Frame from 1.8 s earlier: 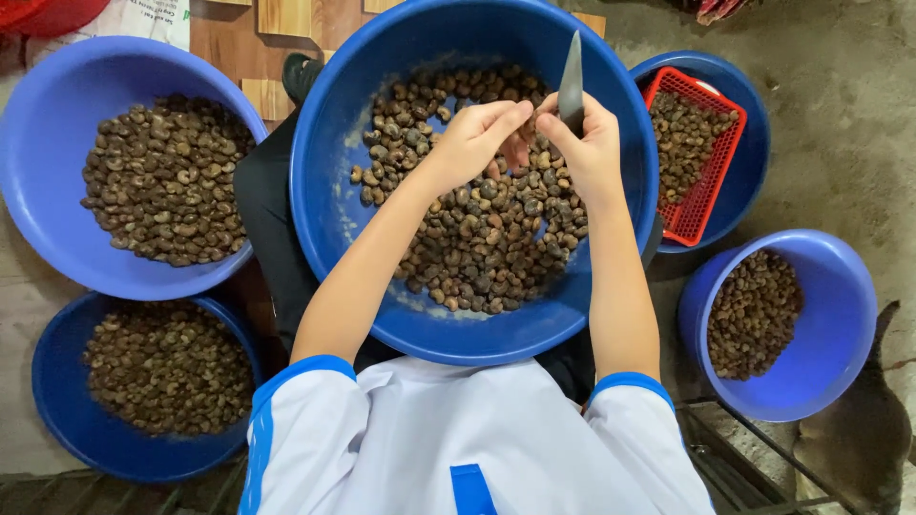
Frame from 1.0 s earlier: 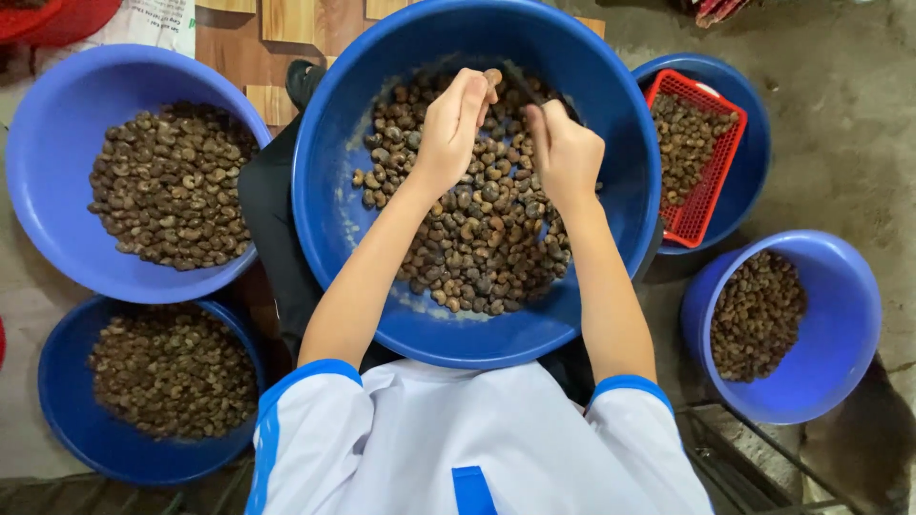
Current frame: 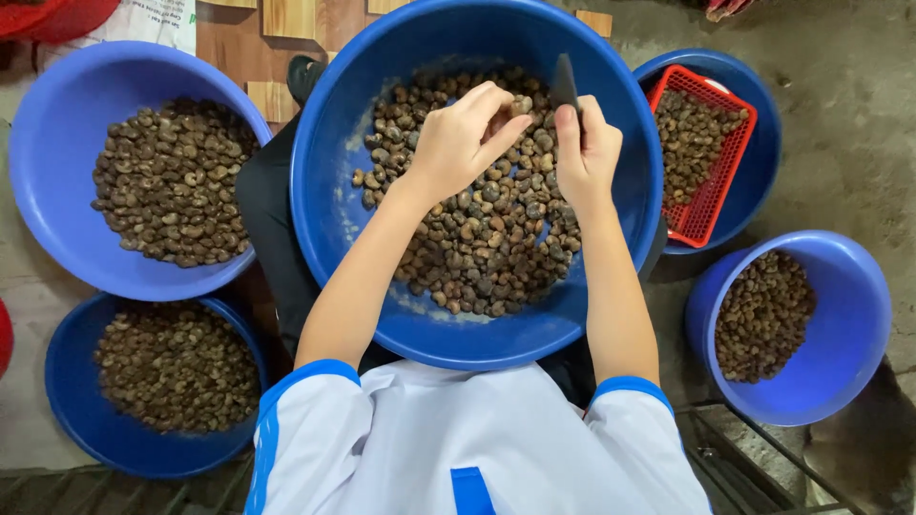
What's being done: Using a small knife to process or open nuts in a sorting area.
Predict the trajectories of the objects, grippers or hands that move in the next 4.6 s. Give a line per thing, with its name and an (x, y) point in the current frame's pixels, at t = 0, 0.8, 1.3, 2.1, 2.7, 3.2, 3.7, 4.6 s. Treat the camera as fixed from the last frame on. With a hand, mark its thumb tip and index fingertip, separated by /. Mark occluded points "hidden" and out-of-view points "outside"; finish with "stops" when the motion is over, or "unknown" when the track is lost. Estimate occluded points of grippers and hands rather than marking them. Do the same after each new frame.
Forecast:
small knife with dark handle: (565, 92) (572, 78) (750, 93) (561, 93) (534, 93) (561, 84) (574, 85) (548, 93)
brown cashew nut: (521, 104) (559, 133) hidden hidden hidden hidden hidden hidden
brown cashew nut: hidden hidden hidden (535, 109) (502, 78) (538, 107) (543, 112) (508, 85)
left hand: (526, 122)/(515, 113) (555, 152)/(541, 146) (531, 185)/(543, 179) (522, 115)/(528, 99) (497, 85)/(503, 70) (524, 118)/(532, 99) (528, 121)/(529, 108) (512, 99)/(518, 104)
right hand: (562, 109)/(556, 121) (566, 96)/(560, 110) (723, 75)/(745, 69) (533, 114)/(541, 101) (540, 108)/(549, 120) (559, 99)/(549, 118) (552, 105)/(543, 100) (542, 110)/(552, 131)

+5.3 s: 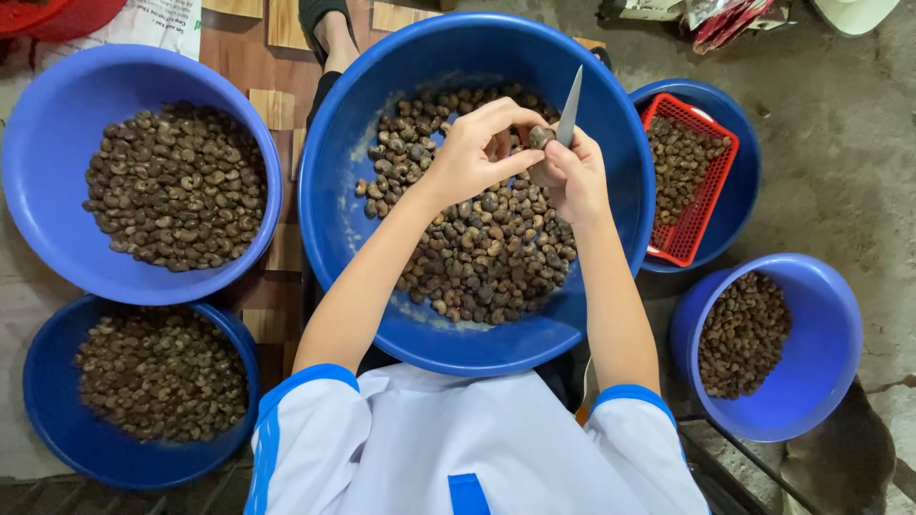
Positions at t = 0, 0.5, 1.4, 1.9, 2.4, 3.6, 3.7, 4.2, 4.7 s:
small knife with dark handle: (568, 117) (538, 126) (667, 97) (667, 104) (593, 105) (533, 100) (526, 104) (540, 96) (567, 101)
brown cashew nut: (540, 137) (516, 114) hidden hidden hidden hidden hidden hidden hidden
brown cashew nut: hidden hidden hidden hidden hidden (496, 88) (496, 86) (513, 104) (537, 127)
left hand: (541, 149)/(548, 125) (516, 122)/(512, 127) (532, 172)/(523, 139) (497, 192)/(494, 184) (477, 203)/(483, 200) (498, 101)/(493, 84) (496, 97)/(490, 82) (508, 113)/(510, 98) (521, 115)/(540, 133)
right hand: (552, 141)/(543, 137) (540, 135)/(539, 141) (629, 108)/(645, 103) (647, 95)/(675, 90) (580, 110)/(602, 100) (541, 118)/(545, 130) (541, 119)/(542, 128) (545, 115)/(546, 131) (545, 126)/(540, 114)

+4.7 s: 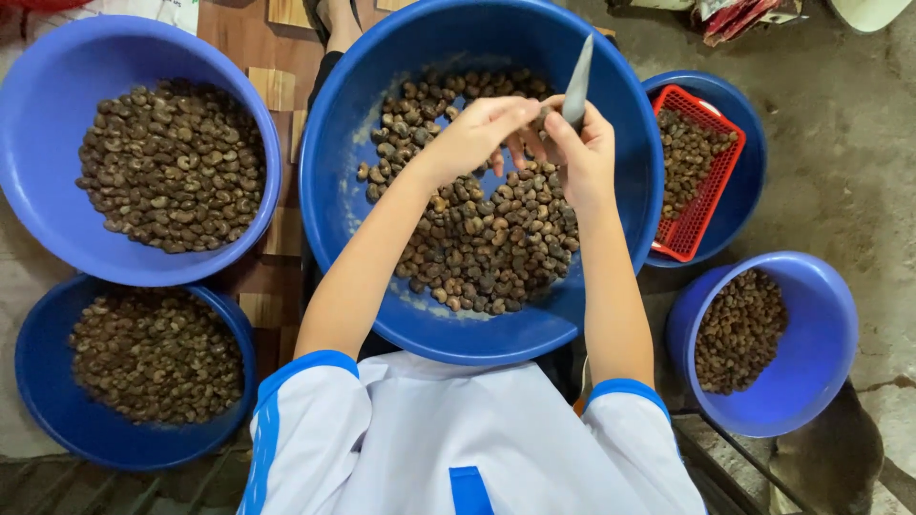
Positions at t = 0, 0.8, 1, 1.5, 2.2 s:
small knife with dark handle: (577, 92) (565, 84) (551, 101) (562, 99) (577, 81)
brown cashew nut: (545, 117) (545, 123) (537, 130) (529, 94) (548, 108)
left hand: (530, 104)/(548, 124) (542, 135)/(539, 130) (538, 151)/(537, 127) (534, 102)/(538, 103) (547, 136)/(540, 114)
right hand: (553, 116)/(549, 104) (558, 111)/(549, 120) (538, 122)/(534, 117) (556, 116)/(543, 128) (553, 105)/(565, 103)

